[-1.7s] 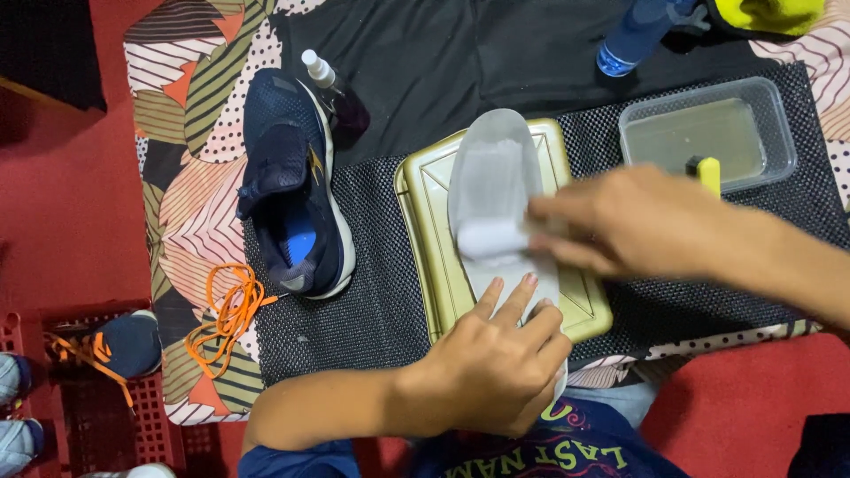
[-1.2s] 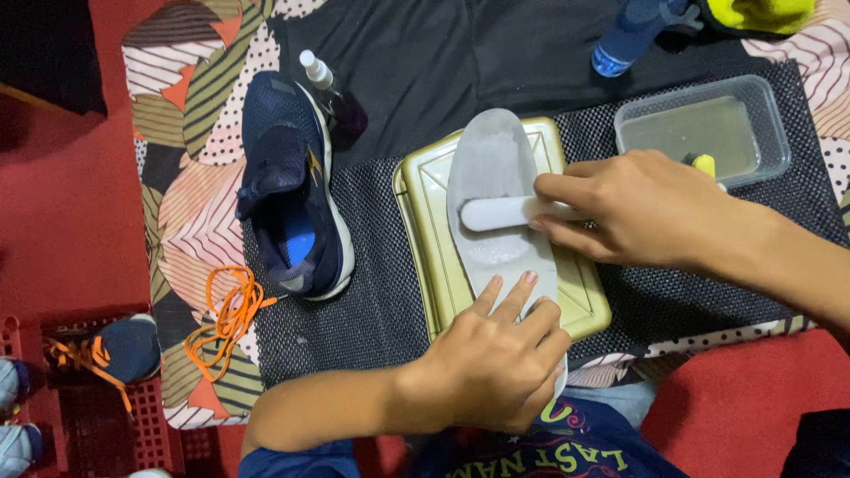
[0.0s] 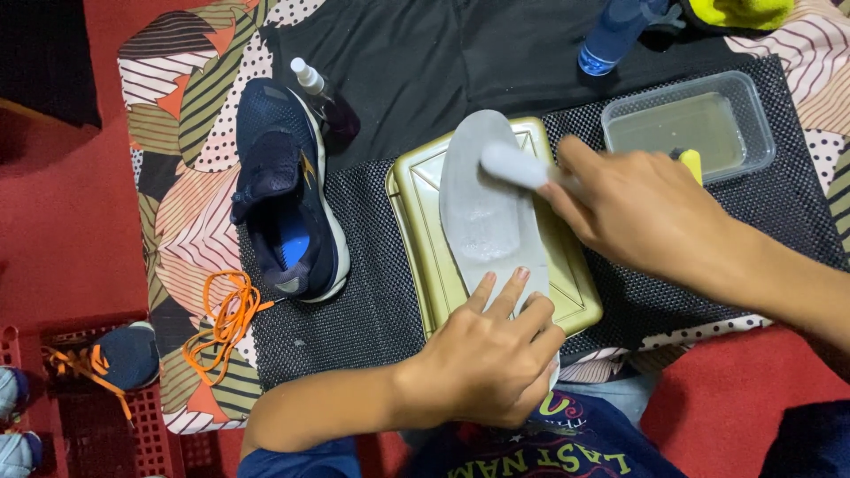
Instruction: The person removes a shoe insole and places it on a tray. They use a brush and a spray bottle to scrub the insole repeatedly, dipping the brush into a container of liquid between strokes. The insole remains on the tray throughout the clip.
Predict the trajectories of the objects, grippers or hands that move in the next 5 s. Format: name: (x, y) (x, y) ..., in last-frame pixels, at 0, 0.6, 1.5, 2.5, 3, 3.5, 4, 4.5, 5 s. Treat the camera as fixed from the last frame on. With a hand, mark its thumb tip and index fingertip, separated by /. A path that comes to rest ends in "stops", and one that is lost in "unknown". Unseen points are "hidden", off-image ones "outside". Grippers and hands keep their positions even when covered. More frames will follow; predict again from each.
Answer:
white scrub brush: (537, 173) (520, 203) (489, 253) (526, 222) (538, 176) (541, 163) (545, 190) (542, 242) (515, 269)
gray shoe insole: (497, 250) (494, 245) (492, 230) (498, 252) (498, 244) (496, 244) (497, 244) (493, 236) (491, 238)
left hand: (553, 365)/(542, 340) (547, 372)/(543, 340) (549, 371)/(543, 342) (548, 334)/(538, 314) (541, 343)/(536, 316) (537, 350)/(542, 317) (545, 358)/(545, 325) (550, 354)/(544, 322) (547, 357)/(541, 330)
right hand: (549, 192)/(580, 178) (538, 219)/(564, 213) (505, 271)/(529, 258) (544, 240)/(570, 222) (549, 193)/(579, 171) (548, 179)/(581, 157) (561, 206)/(593, 188) (560, 251)/(590, 246) (532, 275)/(558, 269)

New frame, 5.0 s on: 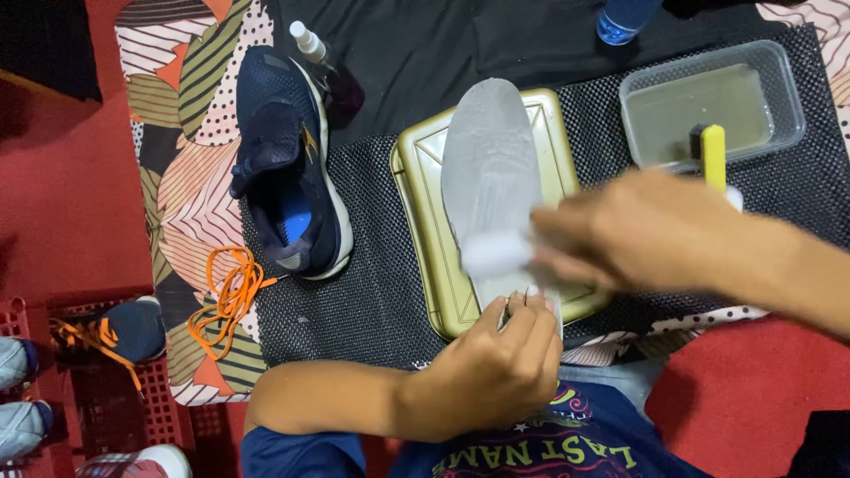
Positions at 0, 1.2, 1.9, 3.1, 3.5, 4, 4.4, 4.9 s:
white scrub brush: (521, 250) (512, 195) (520, 130) (503, 238) (503, 161) (536, 127) (535, 183) (556, 226)
right hand: (538, 256)/(566, 251) (527, 213)/(551, 183) (531, 145)/(558, 119) (527, 248)/(552, 234) (518, 178)/(540, 152) (545, 143)/(576, 116) (554, 199)/(591, 172) (574, 238)/(615, 219)

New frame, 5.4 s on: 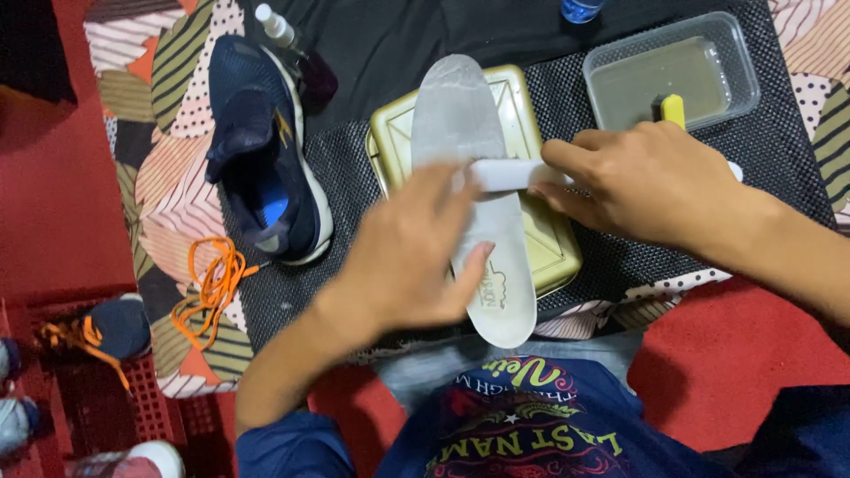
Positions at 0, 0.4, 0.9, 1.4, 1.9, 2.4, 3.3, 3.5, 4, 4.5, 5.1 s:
white scrub brush: (531, 174) (534, 229) (536, 254) (534, 278) (535, 280) (543, 286) (501, 263) (503, 283) (498, 267) (513, 282) (508, 210)
left hand: (486, 247)/(479, 182) (490, 284)/(458, 148) (492, 285)/(458, 148) (490, 308)/(460, 147) (492, 306)/(460, 147) (492, 303)/(460, 148) (448, 240)/(463, 152) (455, 185)/(461, 151) (455, 179)/(457, 158) (478, 204)/(458, 155) (451, 186)/(459, 156)
right hand: (543, 190)/(574, 168) (547, 253)/(585, 239) (550, 281)/(578, 258) (551, 301)/(579, 279) (549, 306)/(578, 284) (558, 302)/(581, 287) (524, 284)/(546, 266) (518, 306)/(553, 281) (557, 278)/(538, 257) (569, 292)/(552, 271) (518, 228)/(556, 207)

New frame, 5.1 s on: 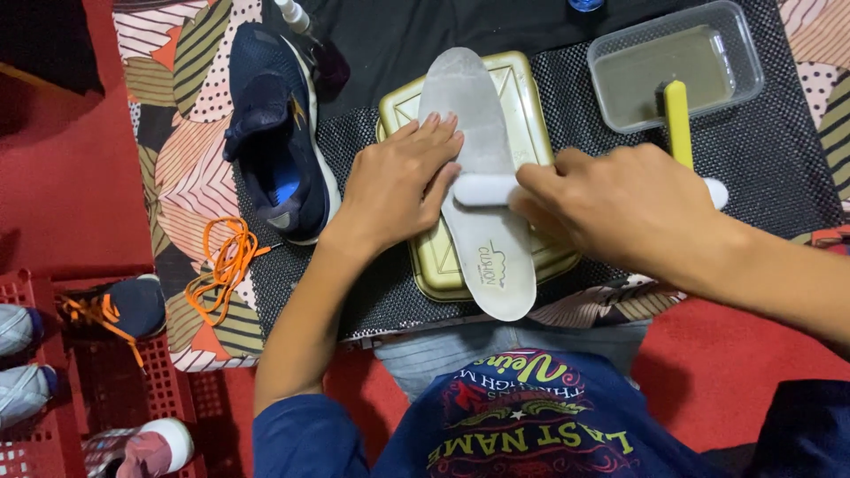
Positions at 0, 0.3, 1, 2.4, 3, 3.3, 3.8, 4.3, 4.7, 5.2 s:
white scrub brush: (509, 190) (522, 228) (503, 176) (479, 164) (507, 176) (499, 97) (521, 160) (481, 192) (467, 116) (478, 61)
left hand: (455, 168)/(463, 139) (473, 232)/(460, 133) (481, 248)/(448, 181) (487, 276)/(494, 247) (494, 270)/(496, 245) (496, 274)/(498, 247) (494, 275)/(498, 248) stops
right hand: (518, 207)/(556, 188) (533, 246)/(560, 218) (525, 194)/(547, 165) (491, 179)/(525, 158) (524, 197)/(546, 166) (513, 104)/(534, 72) (538, 170)/(573, 148) (498, 198)/(513, 182) (479, 127)/(508, 108) (481, 78)/(512, 44)

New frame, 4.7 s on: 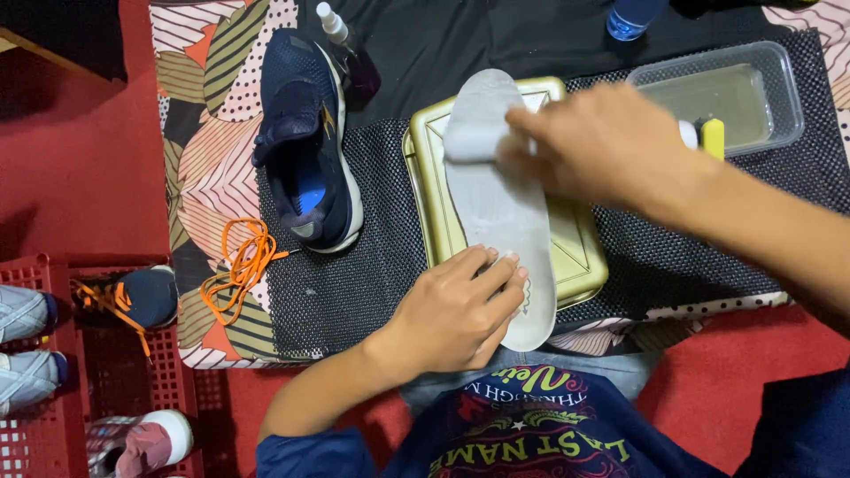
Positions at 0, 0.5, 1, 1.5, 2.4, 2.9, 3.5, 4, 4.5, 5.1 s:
white scrub brush: (498, 142) (513, 89) (522, 144) (553, 152) (558, 93) (556, 114) (783, 108) (766, 116) (764, 120) (729, 137)
gray shoe insole: (499, 210) (502, 208) (501, 210) (499, 209) (506, 172) (510, 174) (502, 168) (499, 172) stops
left hand: (514, 306)/(519, 281) (516, 305)/(518, 285) (516, 308)/(521, 284) (442, 198)/(428, 168) (467, 151)/(446, 113) (497, 243)/(492, 145) (491, 238)/(493, 144) (492, 238)/(495, 147) stops
right hand: (509, 154)/(539, 137) (515, 105)/(549, 74) (526, 161)/(566, 134) (536, 188)/(570, 186) (554, 140)/(578, 161) (538, 146)/(574, 135) (778, 132)/(811, 110) (766, 139)/(795, 119) (763, 142)/(789, 124) unknown

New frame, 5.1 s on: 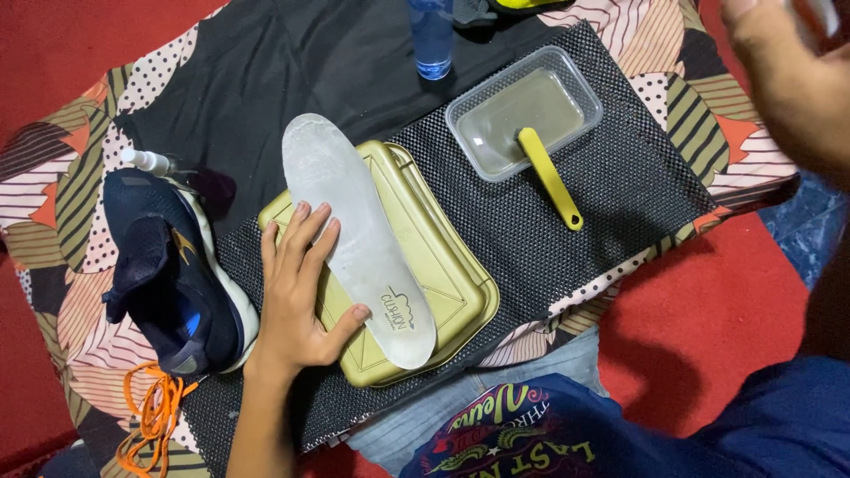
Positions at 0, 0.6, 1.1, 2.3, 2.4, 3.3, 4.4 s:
white scrub brush: (539, 139) (506, 170) (440, 295) (389, 302) (394, 316) (389, 296) (451, 295)
gray shoe insole: (359, 240) (366, 233) (366, 226) (367, 228) (367, 228) (370, 227) (366, 220)
left hand: (369, 307)/(340, 225) (332, 274)/(337, 224) (343, 267)/(336, 222) (344, 268)/(338, 221) (345, 269)/(337, 221) (333, 274)/(336, 220) (351, 272)/(341, 223)

